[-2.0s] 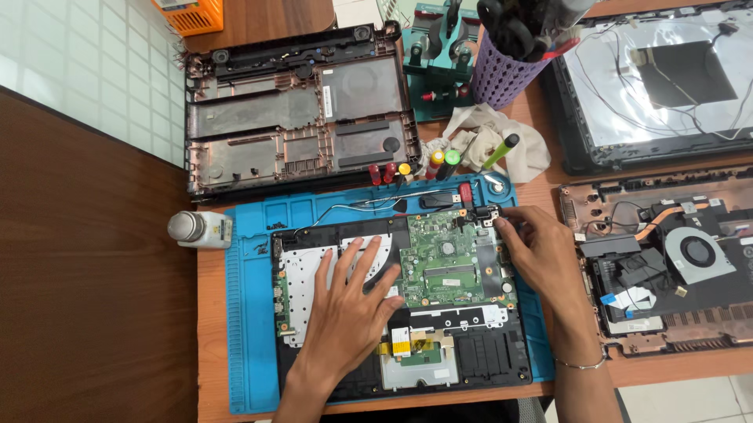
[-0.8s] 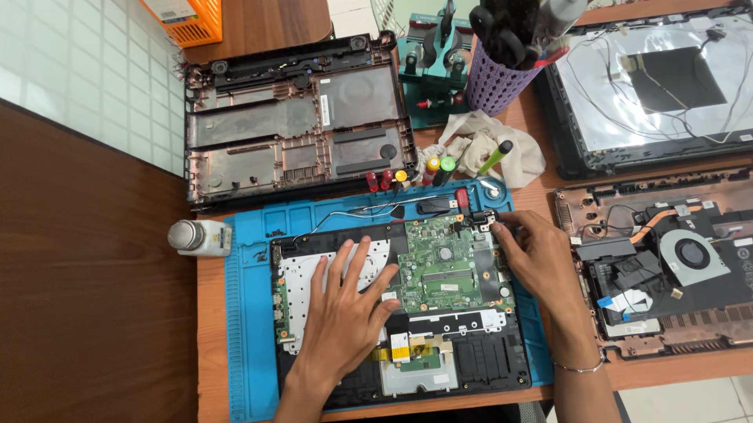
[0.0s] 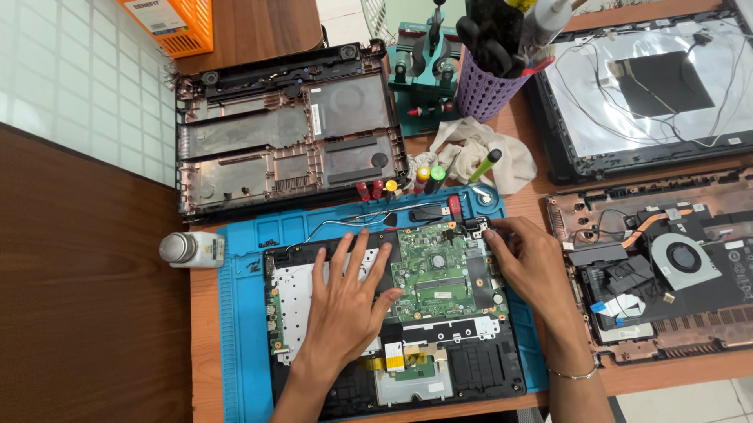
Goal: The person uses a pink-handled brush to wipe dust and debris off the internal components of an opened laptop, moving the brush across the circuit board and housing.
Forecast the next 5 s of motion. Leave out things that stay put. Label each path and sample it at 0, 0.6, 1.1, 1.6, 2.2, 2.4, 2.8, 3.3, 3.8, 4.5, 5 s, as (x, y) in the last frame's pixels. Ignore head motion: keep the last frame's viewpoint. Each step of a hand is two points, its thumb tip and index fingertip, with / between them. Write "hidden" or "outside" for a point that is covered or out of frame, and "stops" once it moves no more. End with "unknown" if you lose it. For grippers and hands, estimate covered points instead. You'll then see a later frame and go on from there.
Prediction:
pink toothbrush: (533, 69) (533, 69) (533, 69) (533, 69) (533, 69) (533, 69) (533, 69) (533, 69) (533, 69) (529, 52) (586, 65)
left hand: (400, 291)/(386, 245) (399, 291)/(383, 249) (403, 289)/(385, 244) (390, 279)/(374, 244) (376, 278)/(370, 279) (386, 273)/(379, 273) (410, 262)/(399, 263) (425, 229)/(420, 226) (450, 153)/(447, 146) (481, 95)/(484, 68) (537, 100)/(540, 42)
right hand: (488, 234)/(494, 223) (488, 234)/(494, 225) (489, 232)/(495, 224) (489, 232)/(495, 223) (493, 226)/(500, 225) (498, 225)/(502, 219) (514, 217)/(514, 207) (526, 196)/(529, 188) (522, 82)/(542, 52) (522, 64)/(539, 42) (645, 73)/(667, 50)

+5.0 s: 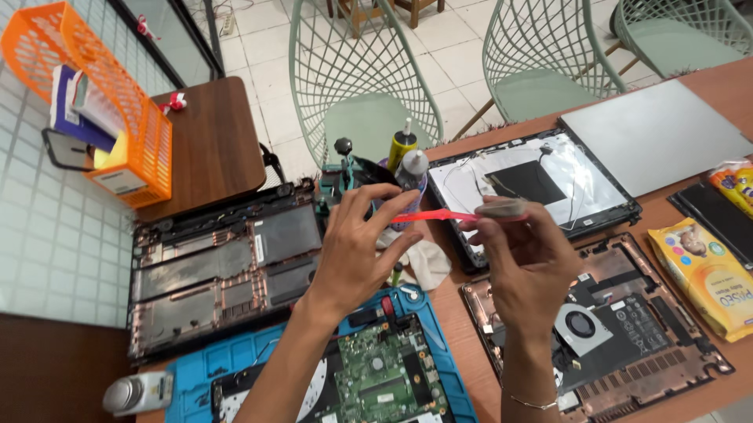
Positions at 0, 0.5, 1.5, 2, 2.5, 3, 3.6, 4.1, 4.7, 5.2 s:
pink toothbrush: (442, 215) (370, 321) (303, 391) (298, 379) (296, 374) (300, 368) (301, 370) (298, 376) (295, 389) (298, 376)
left hand: (419, 235)/(412, 197) (344, 351)/(335, 335) (284, 408)/(281, 410) (281, 394)/(277, 395) (279, 389)/(274, 392) (282, 382)/(278, 388) (281, 389)/(277, 395) (276, 396)/(274, 400) (272, 406)/(268, 418) (276, 395)/(271, 403)
right hand: (483, 217)/(493, 201) (411, 309)/(411, 287) (371, 390)/(368, 342) (370, 387)/(365, 342) (369, 387)/(365, 343) (366, 387)/(363, 341) stops

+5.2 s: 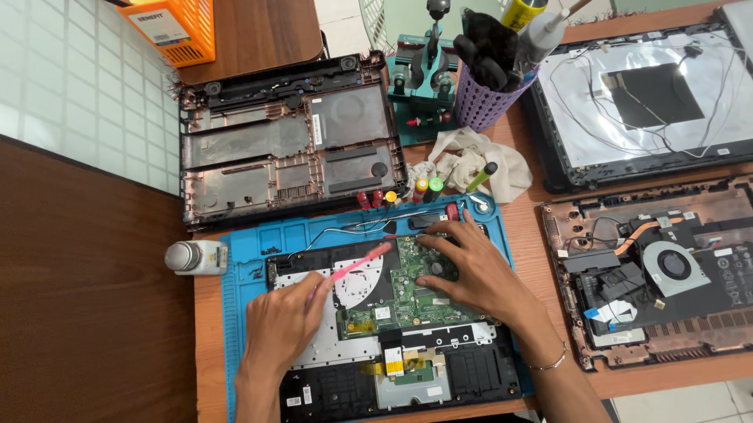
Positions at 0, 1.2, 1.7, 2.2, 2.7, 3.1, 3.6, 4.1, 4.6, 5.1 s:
pink toothbrush: (347, 269) (347, 294) (349, 305) (327, 311) (323, 321) (323, 325) (322, 328) (348, 324) stops
left hand: (326, 284)/(319, 291) (328, 304)/(322, 318) (330, 313)/(325, 324) (307, 317)/(301, 333) (302, 327)/(300, 338) (304, 330)/(300, 332) (303, 332)/(299, 339) (327, 330)/(319, 345) stops

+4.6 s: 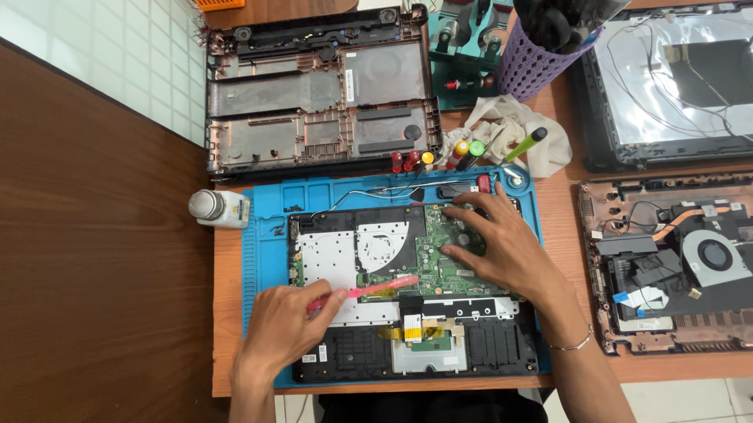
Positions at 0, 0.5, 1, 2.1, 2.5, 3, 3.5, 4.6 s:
pink toothbrush: (365, 291) (366, 294) (355, 285) (359, 238) (363, 233) (359, 232) (372, 230) (393, 226)
left hand: (343, 294)/(334, 302) (346, 295)/(337, 305) (333, 290)/(327, 297) (338, 250)/(328, 268) (344, 244)/(332, 261) (339, 243)/(335, 254) (351, 239)/(341, 254) (374, 233)/(359, 248)
right hand: (444, 252)/(446, 213) (445, 252)/(447, 211) (444, 253)/(446, 212) (443, 251)/(444, 211) (442, 251)/(444, 210) (442, 253)/(444, 213) (441, 251)/(444, 212) (458, 241)/(467, 203)

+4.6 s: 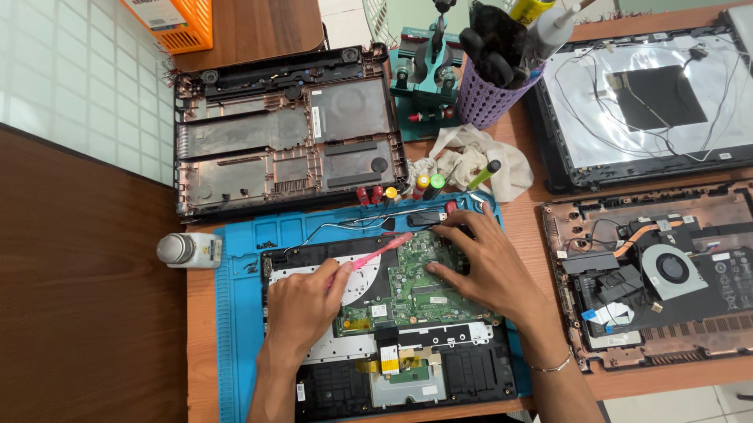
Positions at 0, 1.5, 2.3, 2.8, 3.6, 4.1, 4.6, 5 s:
pink toothbrush: (367, 257) (404, 247) (346, 273) (347, 265) (340, 260) (336, 263) (337, 272) (337, 272)
left hand: (348, 266)/(335, 282) (383, 254)/(367, 269) (325, 284)/(316, 298) (326, 278)/(319, 291) (321, 272)/(312, 290) (317, 277)/(307, 296) (318, 284)/(308, 305) (319, 283)/(309, 299)
right hand: (430, 269)/(437, 231) (460, 255)/(463, 233) (421, 273)/(422, 234) (420, 274)/(421, 235) (420, 273)/(418, 233) (414, 273)/(422, 235) (416, 269)/(417, 237) (402, 272)/(401, 230)

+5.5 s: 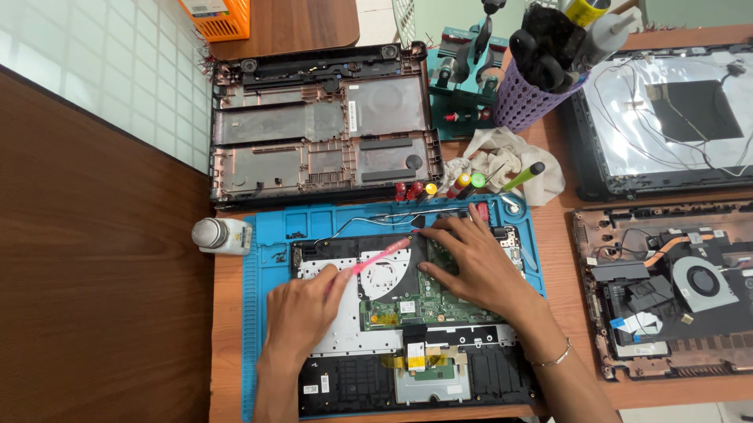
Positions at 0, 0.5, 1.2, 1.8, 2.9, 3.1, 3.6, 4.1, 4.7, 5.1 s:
pink toothbrush: (366, 263) (358, 259) (337, 258) (348, 262) (329, 263) (329, 266) (331, 268) (330, 254) (335, 269) (334, 272)
left hand: (346, 273)/(333, 288) (340, 273)/(331, 289) (319, 274)/(308, 291) (329, 278)/(322, 296) (310, 280)/(299, 295) (310, 281)/(299, 298) (316, 279)/(299, 300) (316, 263)/(297, 287) (318, 273)/(302, 292) (325, 275)/(298, 305)
right hand: (421, 269)/(421, 231) (422, 270)/(423, 232) (422, 265)/(417, 235) (422, 265)/(415, 239) stops

